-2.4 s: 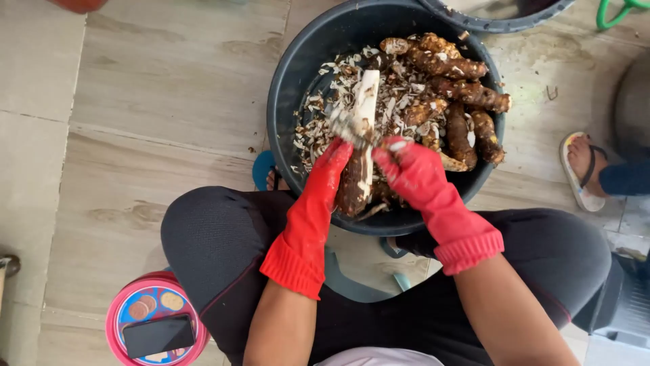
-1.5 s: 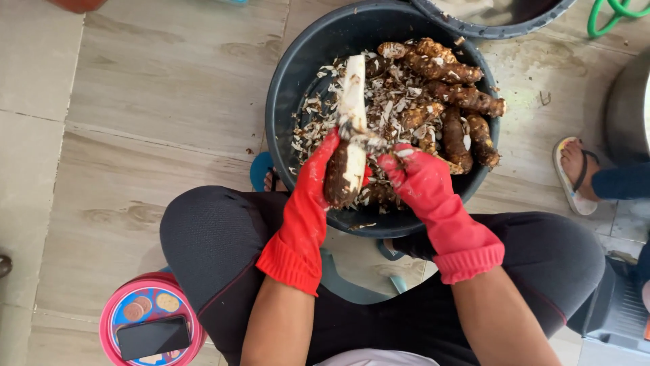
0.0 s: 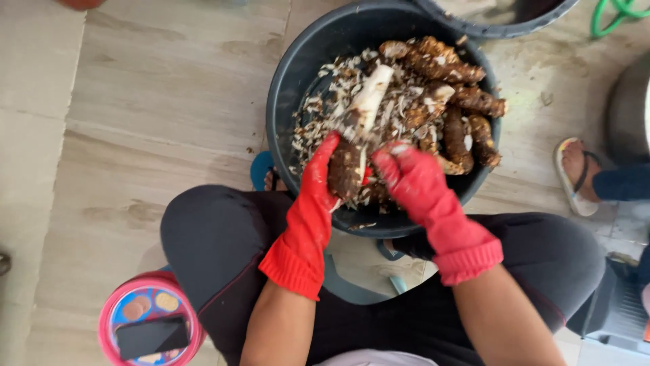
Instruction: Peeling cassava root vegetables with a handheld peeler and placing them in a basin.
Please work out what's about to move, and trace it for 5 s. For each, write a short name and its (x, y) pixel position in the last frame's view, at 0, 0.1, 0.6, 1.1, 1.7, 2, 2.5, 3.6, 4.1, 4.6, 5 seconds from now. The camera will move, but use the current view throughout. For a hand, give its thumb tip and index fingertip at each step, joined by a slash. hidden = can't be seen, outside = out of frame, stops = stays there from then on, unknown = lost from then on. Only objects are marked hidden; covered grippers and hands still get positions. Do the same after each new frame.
long, partly peeled cassava root: (360, 132) (347, 124) (351, 127) (358, 133) (347, 127) (344, 124) (367, 145) (340, 122) (355, 126) (361, 135) (366, 150)
metal peeler with yellow handle: (364, 140) (349, 163) (347, 172) (354, 156) (356, 161) (355, 165) (388, 117) (350, 162) (338, 182) (360, 148) (381, 118)
left hand: (335, 141)/(351, 153) (326, 117)/(345, 133) (331, 123)/(353, 134) (330, 135)/(346, 143) (324, 129)/(330, 116) (323, 123)/(326, 111) (347, 143)/(354, 133) (312, 125)/(332, 118) (328, 131)/(356, 136) (349, 138)/(356, 132) (350, 139)/(359, 134)
right hand: (375, 160)/(376, 159) (365, 184)/(362, 183) (364, 189)/(364, 184) (368, 178)/(370, 190) (372, 177)/(374, 184) (372, 175)/(371, 191) (393, 140)/(395, 147) (372, 180)/(373, 176) (365, 196)/(363, 185) (376, 174)/(380, 180) (390, 143)/(395, 141)

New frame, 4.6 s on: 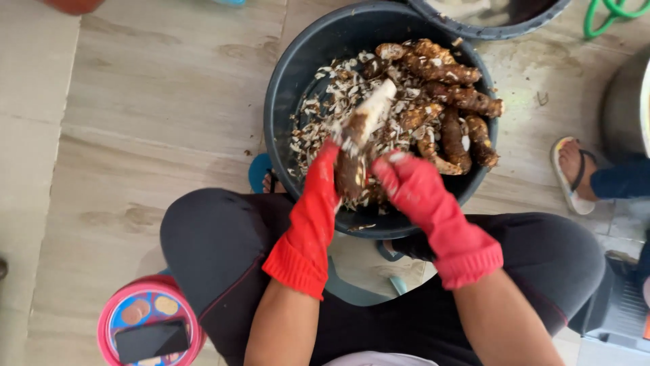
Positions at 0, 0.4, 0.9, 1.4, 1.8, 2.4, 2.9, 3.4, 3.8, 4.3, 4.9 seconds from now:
long, partly peeled cassava root: (359, 136) (363, 151) (357, 144) (364, 147) (362, 143) (369, 152) (334, 138) (340, 145) (358, 151) (361, 148) (337, 146)
metal peeler with yellow handle: (357, 148) (377, 119) (362, 134) (364, 133) (357, 140) (397, 101) (334, 174) (339, 179) (359, 150) (366, 143) (338, 178)
left hand: (346, 139)/(353, 133) (347, 139)/(356, 135) (336, 135)/(353, 149) (352, 144)/(348, 128) (346, 145)/(351, 135) (364, 150)/(361, 138) (329, 137)/(356, 138) (334, 180)/(352, 177) (335, 190)/(350, 186) (353, 170)/(362, 156) (335, 135)/(335, 128)
right hand: (373, 174)/(377, 181) (387, 144)/(392, 141) (373, 157)/(375, 162) (374, 155)/(382, 162) (362, 159)/(370, 169) (398, 134)/(407, 141) (353, 190)/(357, 189) (360, 194)/(364, 190) (371, 173)/(376, 171) (378, 168)/(380, 177) (356, 189)/(360, 186)

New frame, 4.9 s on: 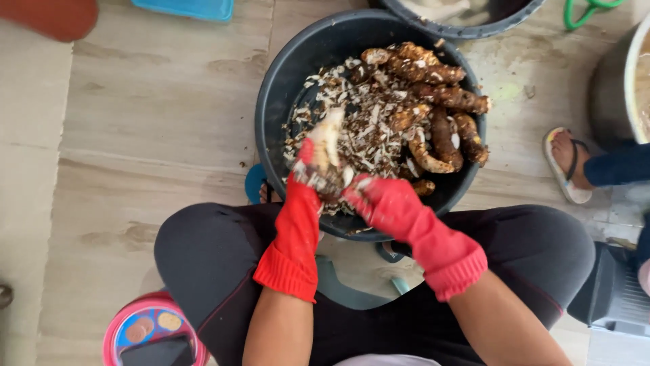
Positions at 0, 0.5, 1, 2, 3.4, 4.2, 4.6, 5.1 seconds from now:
long, partly peeled cassava root: (326, 153) (349, 164) (329, 153) (336, 151) (354, 148) (349, 157) (366, 181) (338, 144)
metal peeler with yellow handle: (328, 184) (363, 152) (346, 156) (342, 165) (407, 121) (380, 113) (415, 117) (385, 151)
left hand: (322, 142)/(324, 135) (337, 155)/(344, 151) (322, 143)/(354, 155) (326, 155)/(324, 147) (353, 164)/(352, 149) (330, 152)/(346, 146) (326, 154)/(356, 148) (282, 145)/(318, 119)
right hand: (346, 194)/(351, 190) (364, 169)/(366, 167) (360, 177)/(363, 179) (360, 184)/(367, 189) (402, 136)/(400, 165) (399, 140)/(401, 145) (416, 118)/(399, 127) (377, 153)/(372, 159)

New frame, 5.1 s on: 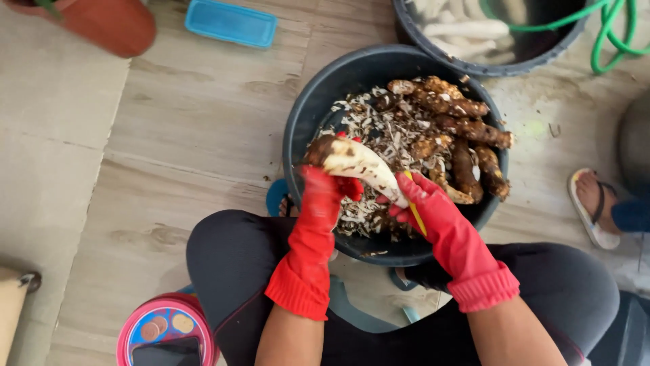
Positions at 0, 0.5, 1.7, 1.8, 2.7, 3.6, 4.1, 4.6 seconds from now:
long, partly peeled cassava root: (363, 166) (358, 192) (357, 183) (357, 183) (367, 209) (371, 216) (363, 214) (358, 208)
metal peeler with yellow handle: (406, 175) (389, 160) (379, 180) (379, 181) (392, 191) (392, 157) (372, 172) (376, 167)
left hand: (310, 162)/(346, 141) (373, 173)/(356, 152) (374, 194)/(352, 165) (373, 195)/(354, 166) (392, 208)/(381, 170) (386, 205)/(375, 175) (379, 201)/(364, 171) (380, 197)/(358, 165)
right hand: (399, 176)/(393, 182) (397, 188)/(400, 174) (389, 204)/(398, 188) (391, 203)/(400, 188) (398, 200)/(403, 198) (405, 177)/(408, 169) (384, 188)/(392, 184) (383, 189)/(389, 182)

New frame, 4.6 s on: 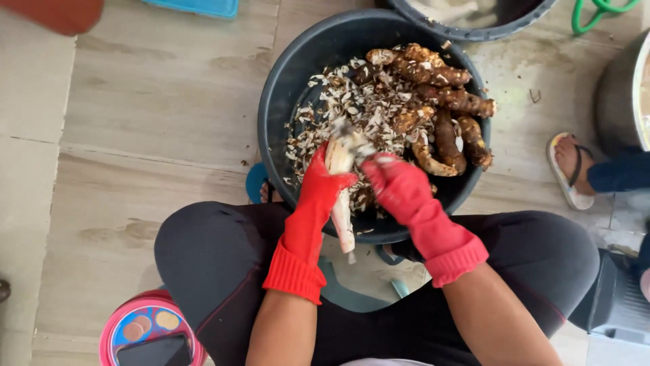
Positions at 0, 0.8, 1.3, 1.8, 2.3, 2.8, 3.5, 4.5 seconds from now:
long, partly peeled cassava root: (340, 189) (343, 180) (341, 176) (355, 184) (363, 190) (344, 178) stops
metal peeler with yellow handle: (356, 144) (342, 159) (346, 157) (377, 153) (379, 126) (353, 144) (347, 156) (353, 142)
left hand: (362, 177)/(337, 144) (354, 182)/(340, 159) (356, 180)/(329, 143) (372, 177)/(345, 141) (385, 184)/(359, 140) (359, 188)/(333, 129) (374, 191)/(356, 159) (368, 189)/(345, 147)
right hand: (365, 168)/(371, 159) (361, 170)/(365, 163) (381, 150)/(389, 156) (379, 147)/(372, 157) (380, 145)/(379, 147) (368, 169)/(372, 155) (361, 173)/(366, 158) (375, 151)/(379, 149)

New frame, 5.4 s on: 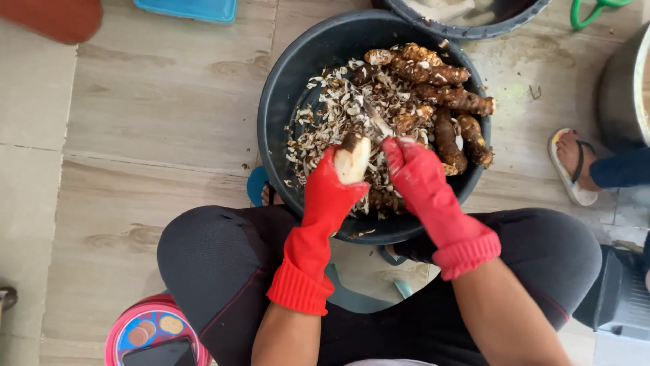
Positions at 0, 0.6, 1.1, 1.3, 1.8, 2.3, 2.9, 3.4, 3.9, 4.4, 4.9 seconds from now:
long, partly peeled cassava root: (349, 168) (344, 163) (350, 184) (366, 187) (342, 183) (343, 175) (361, 172) (359, 168) (357, 170) (359, 165) (359, 162)
metal peeler with yellow handle: (380, 124) (365, 136) (371, 156) (385, 143) (353, 156) (357, 150) (374, 125) (375, 122) (364, 132) (383, 122) (378, 121)
left hand: (364, 184)/(342, 149) (359, 182)/(341, 143) (369, 175)/(343, 148) (384, 187)/(367, 155) (375, 195)/(356, 160) (372, 192)/(349, 153) (376, 200)/(354, 151) (371, 189)/(348, 153) (370, 189)/(348, 155) (372, 186)/(349, 149) (379, 188)/(352, 147)
right hand: (384, 149)/(390, 147) (374, 157)/(375, 160) (365, 163)/(362, 173) (382, 152)/(371, 163) (369, 177)/(371, 163) (372, 171)/(374, 163) (382, 157)/(388, 160) (383, 153)/(391, 150) (375, 157)/(386, 152) (387, 157)/(390, 155) (391, 145)/(383, 152)

